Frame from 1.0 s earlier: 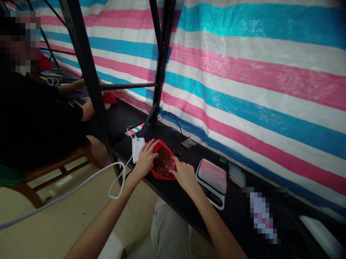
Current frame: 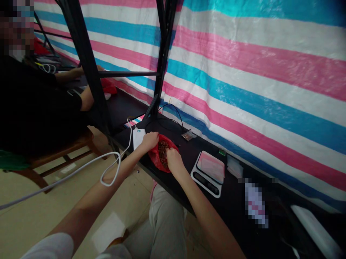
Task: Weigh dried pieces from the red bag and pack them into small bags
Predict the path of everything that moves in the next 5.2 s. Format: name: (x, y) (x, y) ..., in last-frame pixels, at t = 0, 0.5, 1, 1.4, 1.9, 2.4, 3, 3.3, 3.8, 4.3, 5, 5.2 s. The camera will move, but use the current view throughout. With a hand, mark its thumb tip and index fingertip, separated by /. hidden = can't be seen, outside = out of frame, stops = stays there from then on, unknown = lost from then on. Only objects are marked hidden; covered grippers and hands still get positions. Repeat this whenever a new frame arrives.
small clear plastic cup: (168, 151) (166, 151) (167, 151) (166, 152) (168, 153) (194, 166) (241, 184) (244, 175) (238, 165) (230, 161) (203, 155) (172, 153)
small clear zip bag: (211, 166) (211, 166) (211, 166) (211, 166) (211, 166) (211, 166) (212, 167) (213, 168) (223, 167) (220, 163) (212, 166) (212, 166)
left hand: (157, 136)/(157, 137) (155, 135)/(156, 137) (159, 135)/(162, 135) (160, 134)/(163, 135) (160, 134)/(160, 130) (183, 156)/(187, 146) (223, 177)/(226, 166) (222, 177)/(228, 167) (230, 173)/(231, 159) (231, 168)/(229, 155) (176, 168)/(179, 164) (150, 165)/(139, 158)
right hand: (169, 154)/(167, 153) (167, 153)/(166, 151) (166, 156)/(166, 150) (164, 156)/(165, 148) (166, 158)/(167, 149) (193, 171)/(193, 159) (240, 188)/(241, 177) (242, 178)/(242, 169) (240, 171)/(235, 160) (242, 165)/(231, 156) (206, 159)/(203, 150) (177, 157)/(172, 150)

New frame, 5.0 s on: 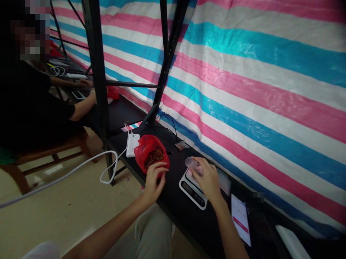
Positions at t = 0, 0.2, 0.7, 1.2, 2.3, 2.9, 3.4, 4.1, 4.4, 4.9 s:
small clear plastic cup: (191, 163) (163, 160) (158, 160) (157, 160) (202, 177) (216, 189) (215, 197) (220, 198) stops
small clear zip bag: (198, 173) (198, 173) (198, 173) (198, 173) (198, 173) (198, 173) (198, 173) (204, 181) (204, 181) (207, 174)
left hand: (164, 174)/(168, 170) (141, 169)/(131, 161) (142, 157)/(144, 159) (145, 154)/(148, 154) (161, 160)/(165, 158) (172, 190)/(178, 186) (178, 189)/(176, 188) (216, 189)/(211, 181) (209, 189)/(213, 174) (214, 181)/(216, 171)
right hand: (193, 167)/(191, 158) (167, 163)/(163, 156) (159, 163)/(159, 160) (156, 165)/(157, 158) (200, 179)/(202, 171) (215, 193)/(217, 185) (212, 200)/(218, 193) (219, 195)/(218, 193) (221, 184)/(220, 184) (221, 173)/(217, 170)

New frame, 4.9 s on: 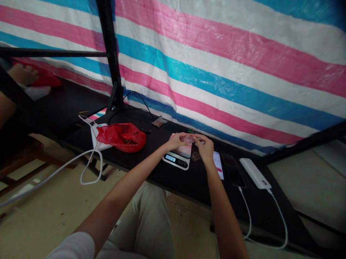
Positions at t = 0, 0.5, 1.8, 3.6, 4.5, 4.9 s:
small clear plastic cup: (196, 156) (197, 156) (188, 135) (139, 139) (137, 137) (163, 131)
small clear zip bag: (185, 141) (182, 143) (183, 140) (178, 145) stops
left hand: (191, 145)/(192, 136) (184, 149)/(187, 136) (188, 145)/(190, 136) unknown
right hand: (196, 136)/(193, 135) (192, 158)/(197, 150) (195, 136)/(187, 132) (144, 140)/(141, 137) (138, 140)/(139, 133) (165, 134)/(167, 126)

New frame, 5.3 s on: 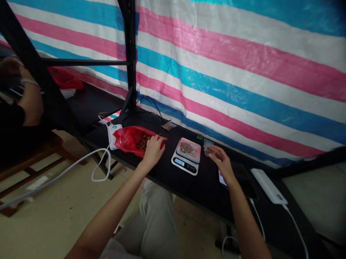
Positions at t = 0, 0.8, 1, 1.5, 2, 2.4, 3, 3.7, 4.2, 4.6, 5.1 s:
small clear plastic cup: (210, 152) (208, 148) (204, 142) (199, 139) (209, 150) (206, 158) (207, 159) (208, 159) (214, 157) (152, 141) (150, 146)
small clear zip bag: (189, 150) (196, 147) (194, 145) (191, 145) (191, 150) (188, 149) stops
left hand: (164, 145)/(167, 140) (200, 150)/(202, 141) (200, 148)/(201, 141) (198, 144)/(198, 139) (195, 153)/(198, 142) (177, 136)/(179, 134) (178, 139)/(179, 139) (178, 143)/(180, 144) (133, 156)/(124, 151) (136, 150)/(133, 146) (136, 152)/(136, 149)
right hand: (209, 154)/(210, 146) (205, 150)/(206, 144) (204, 145)/(203, 138) (204, 139)/(196, 137) (206, 150)/(210, 143) (203, 158)/(208, 152) (205, 159)/(210, 153) (208, 159)/(211, 153) (207, 155)/(215, 151) (155, 144)/(150, 137) (153, 150)/(147, 147)

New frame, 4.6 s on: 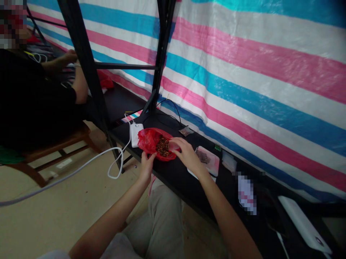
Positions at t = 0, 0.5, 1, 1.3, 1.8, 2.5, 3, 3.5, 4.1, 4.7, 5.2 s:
small clear plastic cup: (173, 145) (168, 149) (169, 151) (168, 152) (181, 148) (234, 166) (223, 155) (224, 154) (227, 174) stops
left hand: (155, 151)/(153, 147) (155, 153)/(155, 150) (155, 154)/(155, 151) (156, 153)/(156, 150) (163, 158)/(147, 148) (213, 166)/(216, 153) (218, 161)/(220, 153) (215, 160)/(217, 150) (195, 143)/(196, 141) (198, 148)/(198, 148) (199, 148)/(200, 147)
right hand: (176, 149)/(171, 141) (171, 154)/(165, 150) (169, 155)/(166, 146) (168, 155)/(164, 147) (178, 151)/(181, 141) (229, 168)/(233, 162) (225, 158)/(221, 150) (224, 156)/(226, 149) (225, 174)/(228, 170) (228, 176)/(229, 169) (224, 169)/(221, 164)

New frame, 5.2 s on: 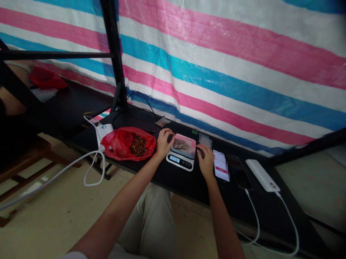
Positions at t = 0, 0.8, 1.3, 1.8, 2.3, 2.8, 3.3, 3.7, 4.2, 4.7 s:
left hand: (173, 136)/(174, 136) (179, 140)/(180, 138) (174, 135)/(176, 136) (159, 136)/(166, 132) (154, 133)/(161, 129) (157, 132)/(166, 131) (187, 143)/(188, 134) (183, 135)/(183, 136) (179, 133)/(179, 135) (179, 134)/(179, 134)
right hand: (199, 150)/(196, 146) (191, 147)/(190, 149) (194, 138)/(193, 138) (183, 137)/(180, 133) (190, 148)/(192, 147) (189, 146)/(190, 149) (192, 140)/(190, 141) (191, 139)/(190, 138) (189, 138)/(188, 140) unknown

